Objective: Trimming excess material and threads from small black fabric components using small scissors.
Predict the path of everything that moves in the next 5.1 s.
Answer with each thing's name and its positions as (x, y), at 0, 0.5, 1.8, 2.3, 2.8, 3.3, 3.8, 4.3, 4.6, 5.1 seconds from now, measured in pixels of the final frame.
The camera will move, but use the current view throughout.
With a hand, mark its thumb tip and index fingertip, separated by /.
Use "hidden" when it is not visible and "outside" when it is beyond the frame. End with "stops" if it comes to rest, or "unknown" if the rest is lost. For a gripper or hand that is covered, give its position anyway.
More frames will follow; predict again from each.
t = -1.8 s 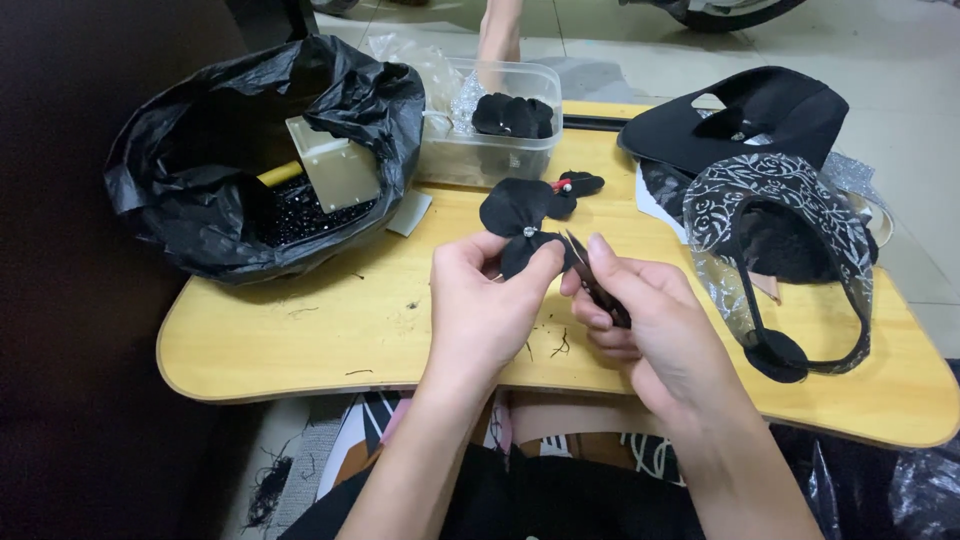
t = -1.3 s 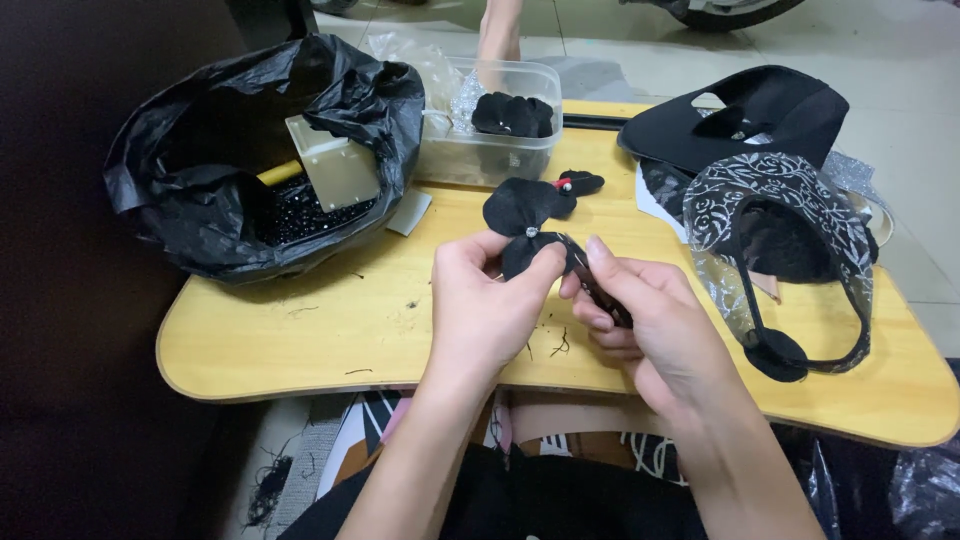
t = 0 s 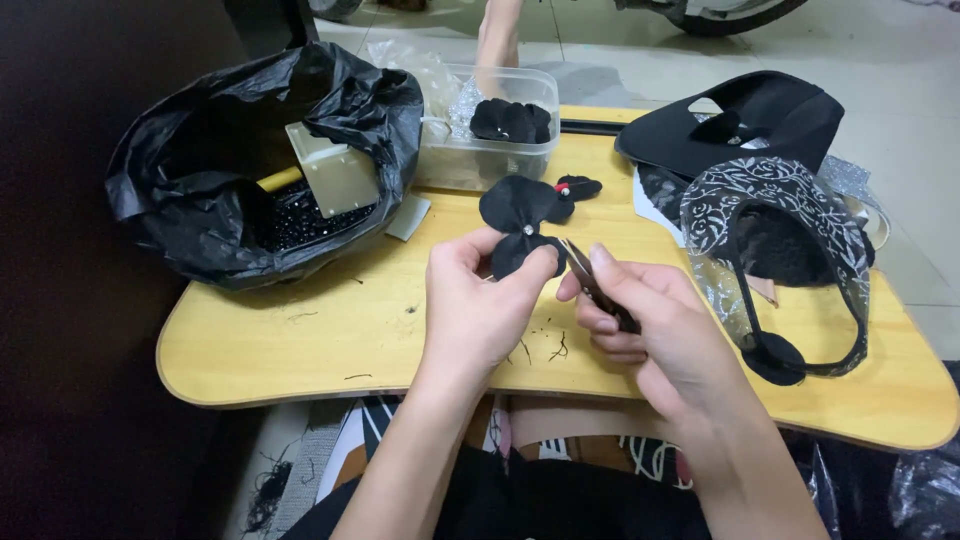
small thread snips: (594, 285) (588, 286) (603, 287) (617, 252) (590, 286) (592, 289) (591, 292) (602, 293) (616, 263) (619, 278)
black fabric bow with small rhinestone: (526, 231) (536, 237) (538, 241) stops
left hand: (542, 263)/(537, 264) (549, 265)/(543, 264) (552, 277)/(545, 280) (571, 276)/(562, 281) (564, 269)/(558, 271) (557, 275)/(556, 277) (553, 275)/(552, 276) (558, 278)/(557, 280) stops
right hand: (593, 243)/(560, 291) (584, 250)/(565, 302) (596, 246)/(573, 296) (589, 254)/(581, 266) (590, 244)/(569, 306) (586, 249)/(569, 308) (582, 251)/(565, 309) (595, 247)/(575, 308) (579, 261)/(570, 260) (612, 233)/(580, 279)

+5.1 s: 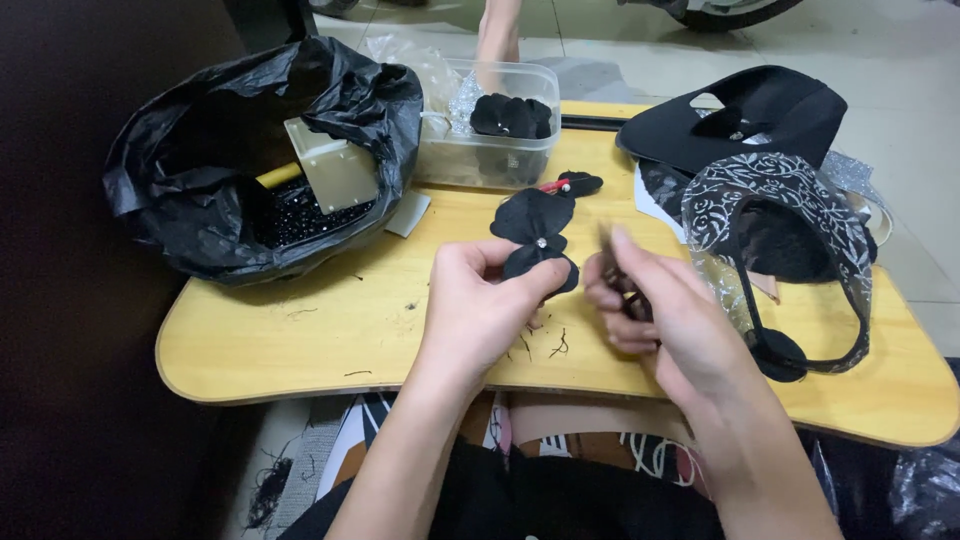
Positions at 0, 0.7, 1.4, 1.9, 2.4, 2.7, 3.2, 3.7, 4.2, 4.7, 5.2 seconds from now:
small thread snips: (619, 274) (656, 236) (654, 243) (625, 261) (647, 243) (643, 234) (575, 253) (570, 258) (575, 260) (576, 261) (583, 256)
black fabric bow with small rhinestone: (540, 241) (574, 194) (567, 210) (570, 192) (579, 257) (568, 265) (551, 270) (558, 268) (558, 265) (560, 267) (566, 271)
left hand: (564, 272)/(559, 280) (497, 205)/(543, 224) (516, 211)/(536, 237) (543, 203)/(528, 197) (557, 219)/(566, 229) (558, 241)/(560, 236) (538, 252)/(535, 251) (552, 240)/(564, 241) (559, 240)/(575, 243) (560, 243)/(575, 242) (567, 244)/(576, 243)
right hand: (613, 229)/(580, 275) (610, 235)/(604, 230) (610, 251)/(604, 240) (584, 253)/(574, 243) (589, 235)/(591, 234) (599, 221)/(592, 235) (581, 241)/(571, 266) (577, 250)/(572, 264) (581, 256)/(587, 264) (583, 258)/(591, 271) (595, 250)/(598, 275)

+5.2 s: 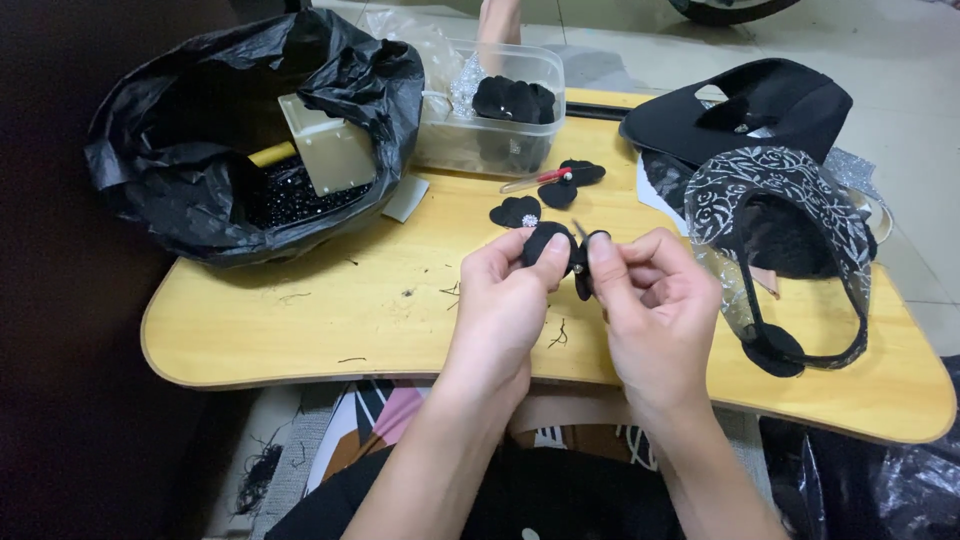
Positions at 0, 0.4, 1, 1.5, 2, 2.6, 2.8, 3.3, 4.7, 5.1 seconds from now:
small thread snips: (586, 246) (596, 256) (602, 253) (590, 262) (600, 255) (587, 253) (591, 250) (612, 243) (587, 257) (589, 258)
black fabric bow with small rhinestone: (569, 261) (568, 259) (570, 258) (569, 256) (571, 258) (571, 260) (571, 262) (572, 264) (555, 235) (555, 235)
left hand: (570, 233)/(579, 232) (570, 230)/(570, 232) (574, 231)/(573, 231) (570, 229)/(570, 231) (572, 233)/(569, 235) (581, 241)/(578, 239) (578, 242)/(576, 240) (577, 248)/(573, 245) (541, 231)/(546, 218) (549, 231)/(560, 221)
right hand: (598, 240)/(600, 266) (603, 235)/(600, 267) (612, 229)/(608, 265) (592, 240)/(593, 271) (608, 229)/(598, 259) (593, 242)/(588, 268) (599, 240)/(593, 272) (619, 224)/(605, 251) (571, 241)/(577, 239) (577, 247)/(584, 248)

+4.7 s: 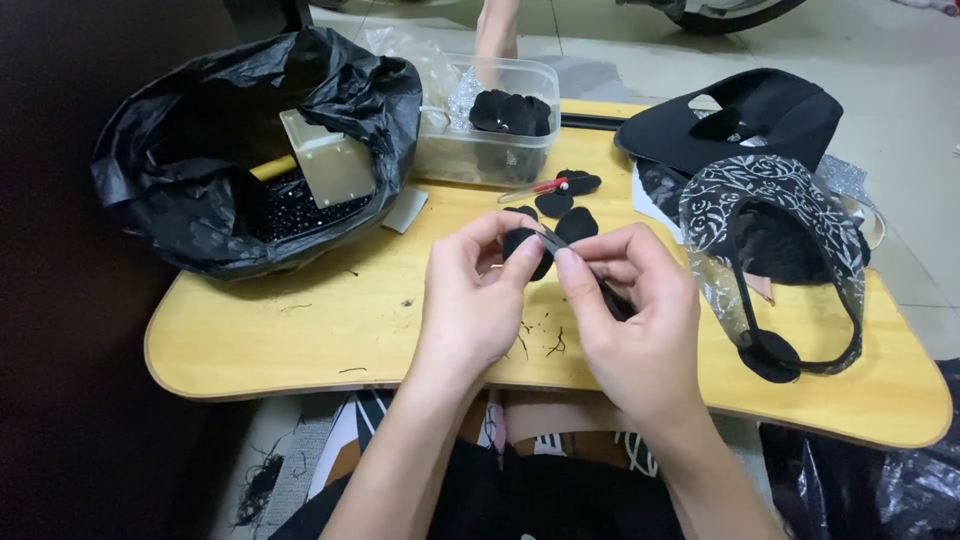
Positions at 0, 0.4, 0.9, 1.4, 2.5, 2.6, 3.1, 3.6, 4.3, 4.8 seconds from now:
small thread snips: (582, 267) (584, 267) (587, 268) (588, 270) (654, 240) (656, 237) (679, 237) (677, 238) (656, 256) (664, 244)
black fabric bow with small rhinestone: (550, 245) (551, 245) (553, 249) (554, 251) (580, 234) (583, 226) (617, 207) (600, 220) (559, 231) (535, 241)
left hand: (537, 241)/(542, 229) (545, 241)/(556, 231) (548, 246)/(554, 237) (552, 244)/(553, 238) (504, 203)/(520, 226) (553, 214)/(552, 235) (518, 216)/(533, 226) (524, 250)/(534, 172) (531, 243)/(551, 232) (548, 252)/(527, 229)
right hand: (566, 251)/(572, 249) (572, 256)/(579, 258) (577, 255)/(581, 263) (577, 249)/(580, 259) (602, 225)/(599, 241) (608, 220)/(599, 233) (650, 208)/(628, 232) (633, 221)/(654, 247) (629, 239)/(611, 258) (625, 235)/(606, 226)

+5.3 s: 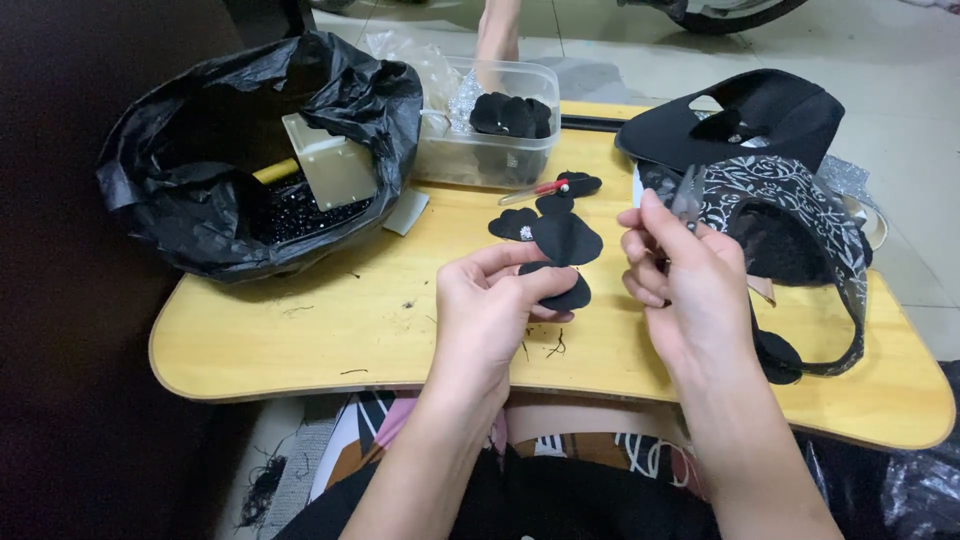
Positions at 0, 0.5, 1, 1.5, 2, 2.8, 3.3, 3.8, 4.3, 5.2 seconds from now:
small thread snips: (675, 213) (638, 233) (597, 244) (599, 249) (582, 242) (612, 241) (655, 235) (651, 248) (647, 256) (595, 282)
black fabric bow with small rhinestone: (561, 264) (561, 263) (566, 277) (476, 117) (510, 116) stops
black fabric bow with large rhinestone: (525, 233) (525, 233) (525, 233) (525, 233) (493, 247) (522, 252) (571, 232) (567, 244) (556, 251) (515, 297)
left hand: (576, 274)/(556, 254) (586, 240)/(580, 236) (597, 266)/(586, 273) (462, 113)/(451, 92) (517, 266)/(460, 238) (499, 237)/(507, 250) (389, 223)/(397, 247) (521, 221)/(527, 221) (484, 234)/(483, 246) (515, 251)/(499, 235)
right hand: (639, 195)/(620, 216) (578, 223)/(589, 254) (643, 204)/(592, 243) (597, 237)/(569, 265) (583, 235)/(559, 262) (552, 236)/(562, 248) (597, 223)/(601, 240) (597, 238)/(600, 251) (595, 239)/(606, 245) (546, 272)/(551, 282)

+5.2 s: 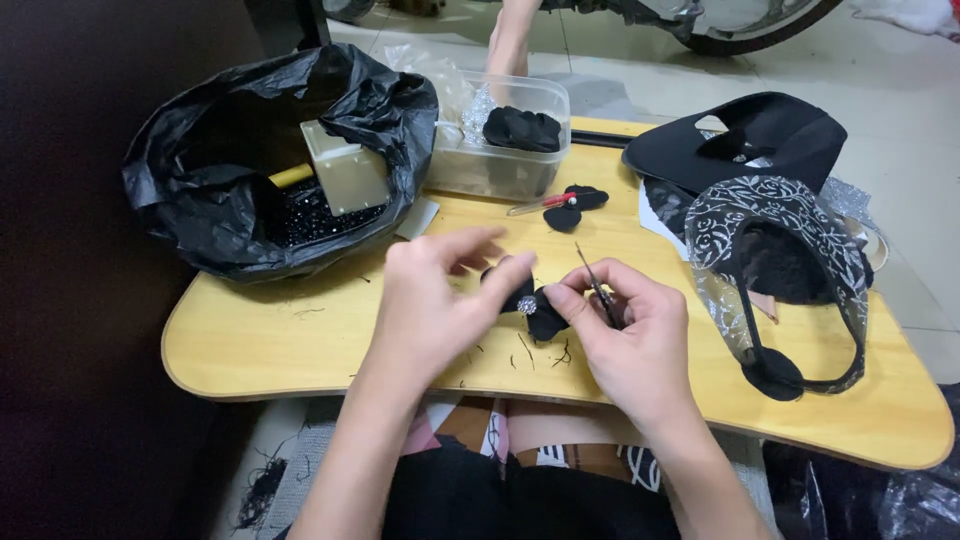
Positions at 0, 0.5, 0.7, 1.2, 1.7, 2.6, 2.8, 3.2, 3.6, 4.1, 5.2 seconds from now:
small thread snips: (602, 293) (596, 295) (601, 294) (610, 291) (644, 272) (709, 262) (725, 263) (663, 266) (623, 278) (683, 261) (619, 258)
black fabric bow with large rhinestone: (528, 303) (524, 313) (530, 312) (536, 304) (563, 258) (640, 237) (650, 235) (575, 254) (560, 254) (542, 240) (562, 257)
left hand: (525, 260)/(509, 244) (519, 263)/(519, 260) (494, 243)/(495, 252) (550, 269)/(544, 262) (586, 279)/(558, 256) (531, 282)/(524, 306) (421, 282)/(445, 264) (595, 244)/(584, 248) (565, 239)/(563, 259) (550, 223)/(550, 235) (564, 246)/(569, 247)
right hand: (554, 281)/(559, 292) (546, 290)/(552, 300) (555, 294)/(558, 301) (567, 288)/(570, 297) (592, 258)/(599, 266) (662, 242)/(664, 259) (674, 241)/(674, 260) (600, 248)/(606, 262) (553, 272)/(566, 293) (640, 243)/(638, 256) (633, 250)/(599, 252)

